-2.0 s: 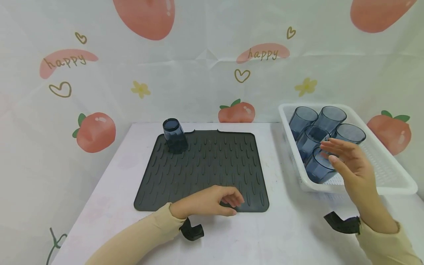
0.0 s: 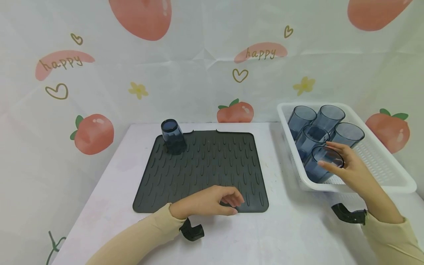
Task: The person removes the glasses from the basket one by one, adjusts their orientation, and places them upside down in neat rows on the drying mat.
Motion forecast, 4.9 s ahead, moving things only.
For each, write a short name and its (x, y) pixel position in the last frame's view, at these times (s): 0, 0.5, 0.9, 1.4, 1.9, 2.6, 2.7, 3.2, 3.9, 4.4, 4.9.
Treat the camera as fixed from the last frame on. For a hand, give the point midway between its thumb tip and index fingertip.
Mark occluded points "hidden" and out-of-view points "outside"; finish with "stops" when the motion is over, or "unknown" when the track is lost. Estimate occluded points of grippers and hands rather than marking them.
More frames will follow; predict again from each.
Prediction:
blue translucent drinking glass: (321, 164) (322, 164) (321, 165) (321, 165) (323, 165) (326, 165) (326, 164) (332, 157) (343, 150) (342, 147) (331, 151)
right hand: (323, 153) (321, 156) (320, 157) (320, 157) (320, 156) (323, 157) (325, 156) (337, 149) (358, 141) (365, 138) (354, 142)

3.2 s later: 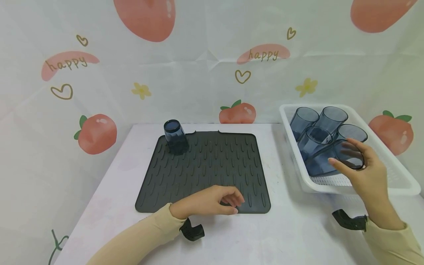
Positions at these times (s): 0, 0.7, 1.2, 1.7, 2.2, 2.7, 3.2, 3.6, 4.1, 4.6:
blue translucent drinking glass: (335, 158) (346, 151) (345, 148) (334, 152) (321, 156) (307, 160) (293, 167) (283, 172) (276, 175) (274, 177)
left hand: (239, 209) (239, 210) (239, 209) (238, 209) (238, 209) (238, 209) (237, 209) (236, 209) (236, 208) (238, 191)
right hand: (340, 151) (361, 142) (368, 139) (357, 143) (346, 147) (327, 150) (310, 157) (298, 163) (289, 166) (287, 168)

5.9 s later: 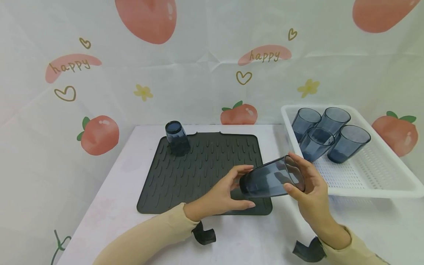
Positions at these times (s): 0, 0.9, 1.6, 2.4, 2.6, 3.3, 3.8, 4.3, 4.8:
blue translucent drinking glass: (272, 178) (270, 179) (266, 179) (258, 178) (256, 179) (247, 174) (241, 172) (236, 169) (234, 169)
left hand: (252, 186) (255, 186) (252, 185) (241, 182) (239, 179) (230, 175) (228, 170) (227, 166) (229, 166)
right hand: (285, 170) (283, 170) (280, 169) (277, 173) (274, 176) (261, 213) (259, 221) stops

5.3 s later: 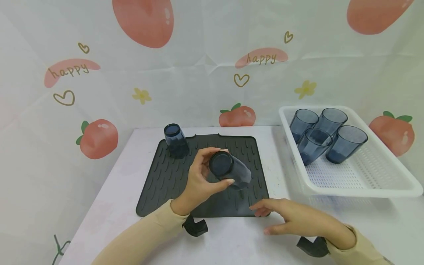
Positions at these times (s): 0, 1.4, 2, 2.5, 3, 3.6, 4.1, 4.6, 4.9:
blue translucent drinking glass: (231, 169) (214, 145) (209, 136) (209, 135) (212, 138) stops
left hand: (223, 165) (210, 137) (206, 126) (206, 123) (209, 127) (211, 129) stops

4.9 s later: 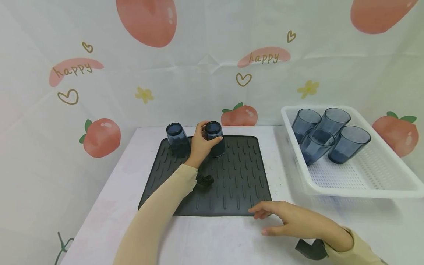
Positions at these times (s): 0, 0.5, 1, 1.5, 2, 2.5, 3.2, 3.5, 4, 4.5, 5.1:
left hand: (214, 129) (213, 129) (213, 129) (214, 128) (214, 128) (211, 126) (206, 126) (216, 139) (235, 168) (244, 196) (239, 208)

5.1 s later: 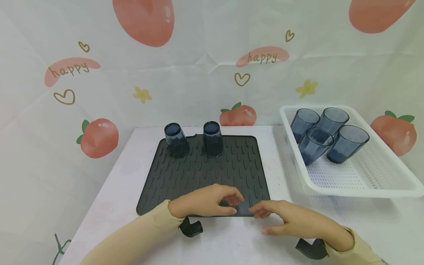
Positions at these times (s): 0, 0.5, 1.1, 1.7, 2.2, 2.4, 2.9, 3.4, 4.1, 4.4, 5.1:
right hand: (255, 224) (262, 206) (294, 175) (335, 134) (351, 111) (351, 107) (360, 109) (363, 117) (352, 122) (351, 126) (352, 135)

